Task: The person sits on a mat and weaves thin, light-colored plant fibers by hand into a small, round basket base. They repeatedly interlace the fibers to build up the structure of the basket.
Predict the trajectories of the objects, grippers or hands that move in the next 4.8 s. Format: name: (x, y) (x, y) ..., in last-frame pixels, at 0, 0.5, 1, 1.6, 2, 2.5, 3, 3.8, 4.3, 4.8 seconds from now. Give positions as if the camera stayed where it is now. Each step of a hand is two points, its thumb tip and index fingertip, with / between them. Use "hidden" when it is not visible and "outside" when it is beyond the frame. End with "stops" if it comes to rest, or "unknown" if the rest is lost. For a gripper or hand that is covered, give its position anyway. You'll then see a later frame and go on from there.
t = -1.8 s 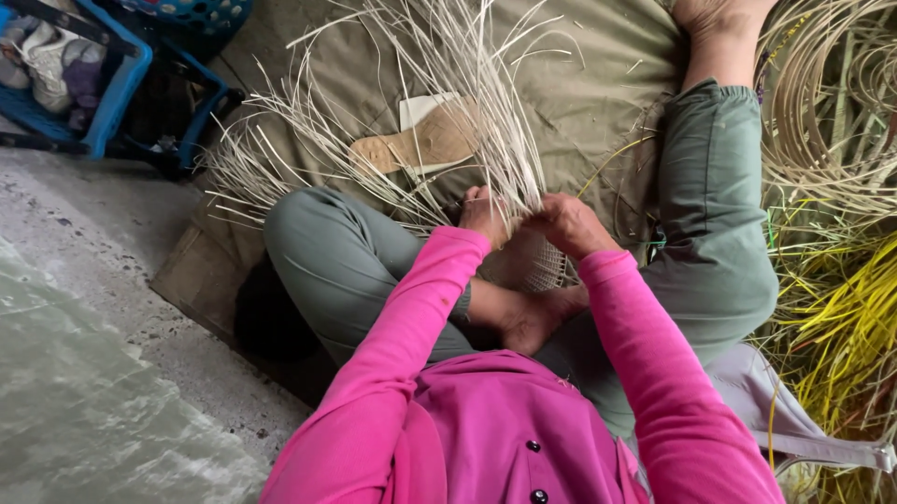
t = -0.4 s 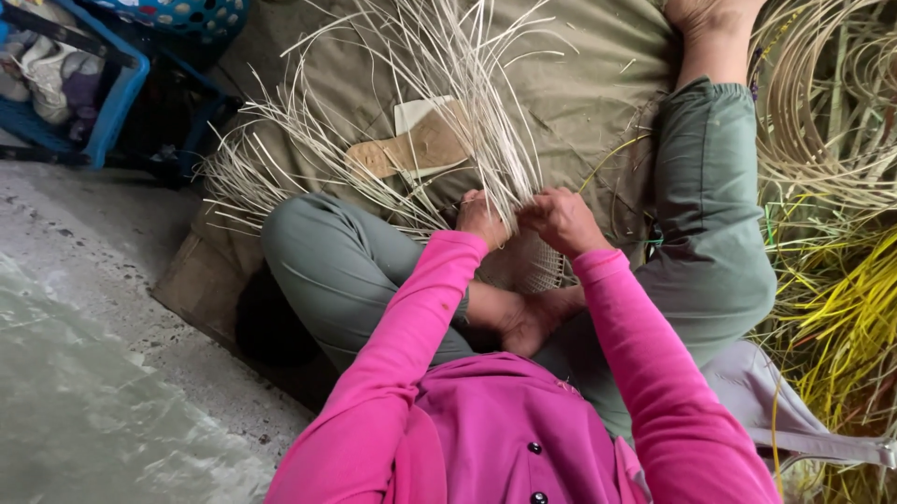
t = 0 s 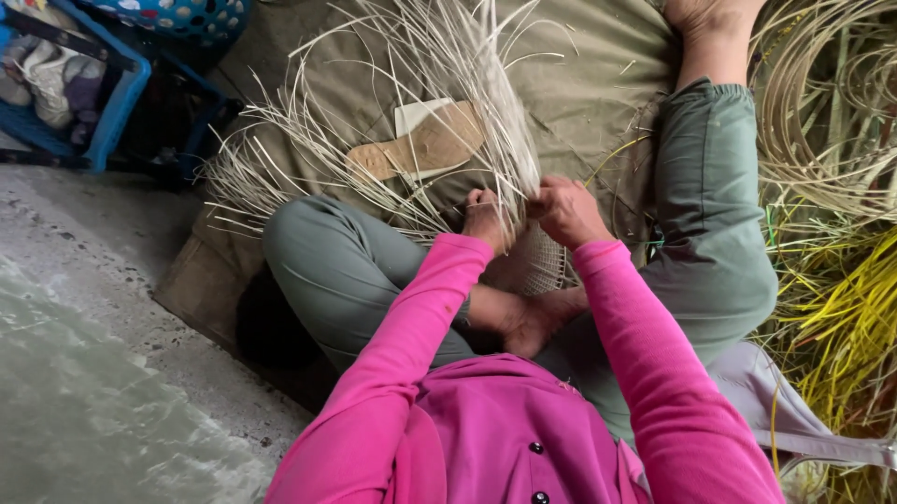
left hand: (514, 218)/(506, 217) (517, 218)/(513, 215) (516, 224)/(513, 219) (513, 223)/(509, 221) (515, 221)/(511, 216) (524, 218)/(513, 216) (520, 216)/(512, 219) (522, 221)/(521, 225) (526, 229)/(525, 227) (521, 224)/(518, 224)
right hand: (522, 209)/(532, 206) (517, 224)/(531, 222) (522, 206)/(535, 207) (525, 205)/(542, 203) (525, 219)/(534, 218) (526, 205)/(528, 202) (531, 218)/(537, 217) (535, 219)/(543, 220) (536, 208)/(545, 210) (540, 218)/(545, 218)

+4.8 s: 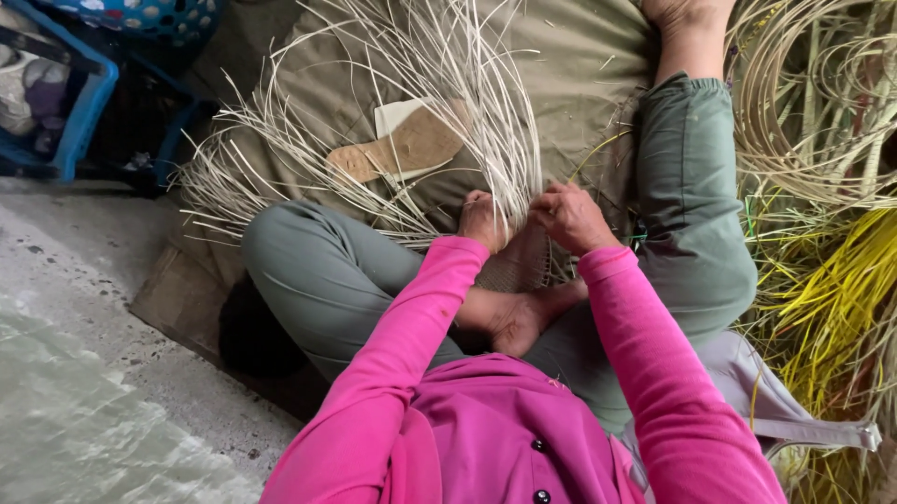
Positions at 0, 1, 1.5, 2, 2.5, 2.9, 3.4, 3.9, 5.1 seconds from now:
right hand: (527, 214)/(532, 214) (529, 208)/(530, 208) (529, 214)/(532, 213) (530, 204)/(535, 204) (532, 223)/(540, 217) (534, 222)/(543, 220) (527, 191)/(530, 194) (532, 222)/(533, 219) (537, 218)/(537, 216)

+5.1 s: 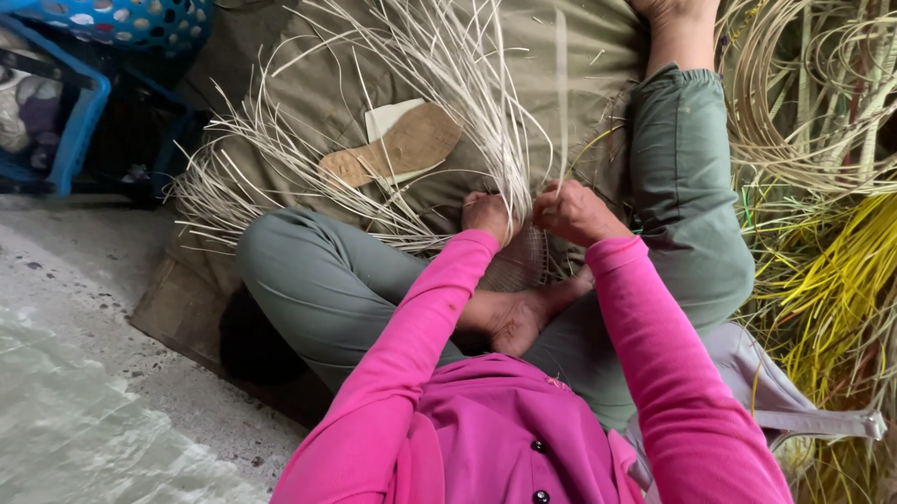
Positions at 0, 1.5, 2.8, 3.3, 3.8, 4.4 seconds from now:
partly woven basket with long pale fibers: (520, 242) (526, 237) (499, 239) (504, 236) (511, 234) (534, 234)
left hand: (515, 209)/(509, 214) (516, 208)/(517, 213) (491, 175)/(474, 166) (522, 149)/(518, 134) (502, 119)/(481, 105) outside
right hand: (534, 217)/(534, 216) (530, 176)/(536, 187) (480, 206)/(506, 173) (509, 238)/(498, 235) (557, 275)/(538, 279) (678, 461)/(654, 476)

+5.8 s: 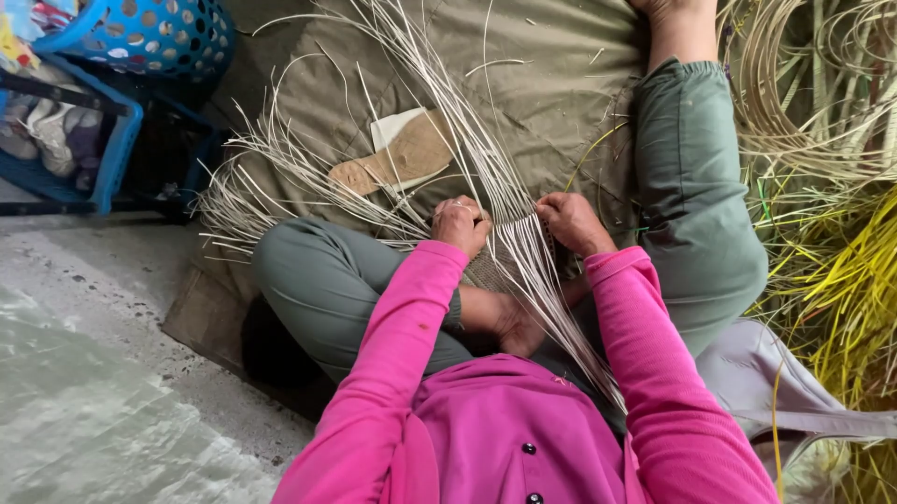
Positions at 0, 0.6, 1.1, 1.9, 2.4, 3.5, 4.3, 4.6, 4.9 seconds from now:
left hand: (487, 224)/(483, 221) (497, 224)/(487, 220) (511, 218)/(489, 218) (517, 214)/(498, 214) (521, 214)/(502, 213) (453, 102)/(422, 80) (514, 186)/(501, 183) (524, 206)/(516, 195) (551, 276)/(547, 266)
right hand: (537, 209)/(535, 210) (536, 210)/(536, 211) (536, 209)/(534, 210) (535, 208)/(533, 208) (535, 208)/(532, 207) (530, 212)/(526, 214) (520, 199)/(517, 195) (520, 197)/(523, 186) (573, 168)/(585, 167)

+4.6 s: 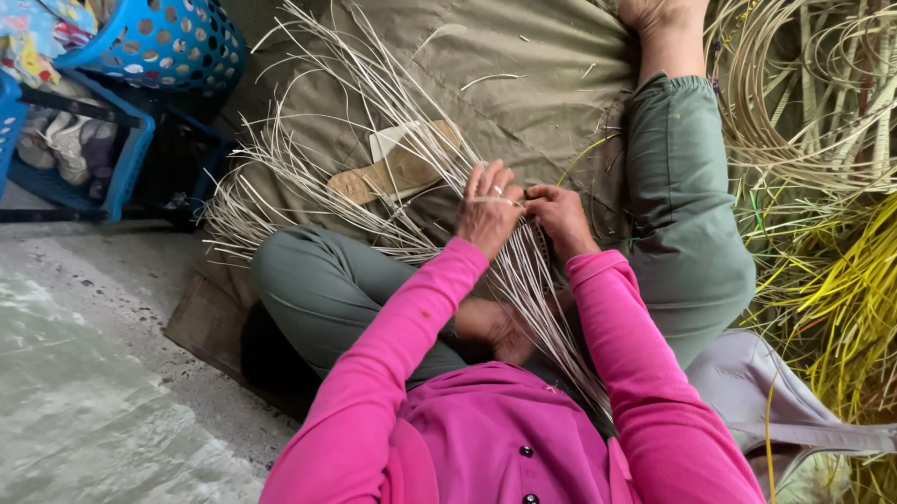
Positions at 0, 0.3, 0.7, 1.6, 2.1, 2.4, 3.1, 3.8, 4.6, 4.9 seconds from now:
partly woven basket with long pale fibers: (520, 248) (503, 240) (504, 243) (519, 242) (520, 252) (524, 258) (523, 254) (517, 246) (518, 251) (523, 257)
left hand: (525, 210)/(517, 199) (551, 278)/(548, 269) (545, 288)/(545, 284) (519, 200)/(519, 188) (529, 222)/(521, 211) (526, 215)/(519, 211) (520, 208)/(510, 202) (536, 220)/(522, 216) (512, 205)/(501, 204) (527, 222)/(513, 209)
right hand: (521, 202)/(524, 191) (572, 172)/(584, 171) (687, 82)/(692, 65) (529, 210)/(529, 213) (536, 215)/(534, 212) (513, 217)/(510, 218) (524, 205)/(524, 205) (489, 259)/(476, 252) (520, 205)/(525, 215) (564, 180)/(569, 186)

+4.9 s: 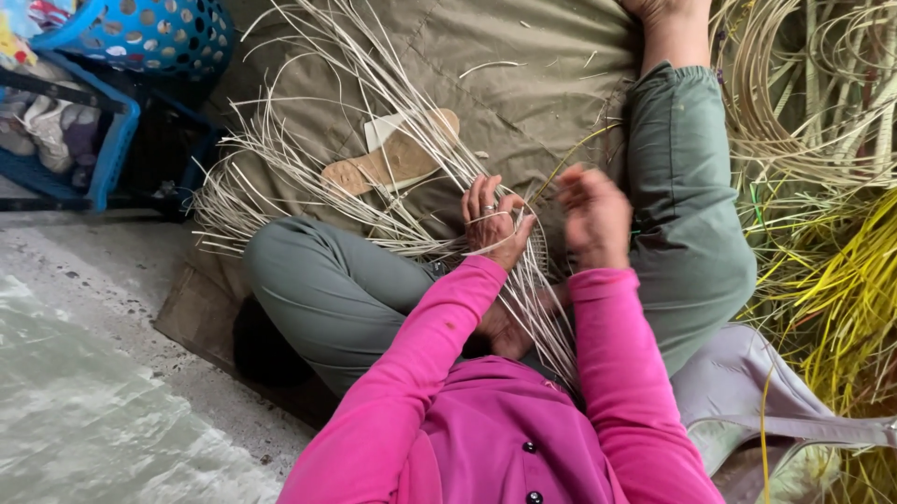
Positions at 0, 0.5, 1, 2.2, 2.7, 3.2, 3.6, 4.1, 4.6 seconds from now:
partly woven basket with long pale fibers: (527, 255) (533, 247) (522, 250) (499, 256) (506, 242) (508, 240) (514, 239) (510, 237) (506, 242)
left hand: (531, 219)/(517, 205) (535, 217)/(525, 214) (518, 207)/(510, 202) (478, 233)/(475, 230) (471, 226)/(472, 223) (462, 228)/(467, 237) (286, 197)/(296, 204) (243, 234)/(250, 232) (422, 197)/(421, 199)
right hand: (571, 177)/(576, 183) (467, 255)/(460, 250) (529, 198)/(531, 212) (472, 240)/(459, 242) (525, 197)/(524, 197) (527, 198)/(527, 199) (535, 196)/(533, 200) (532, 196)/(531, 199) (543, 229)/(544, 195)

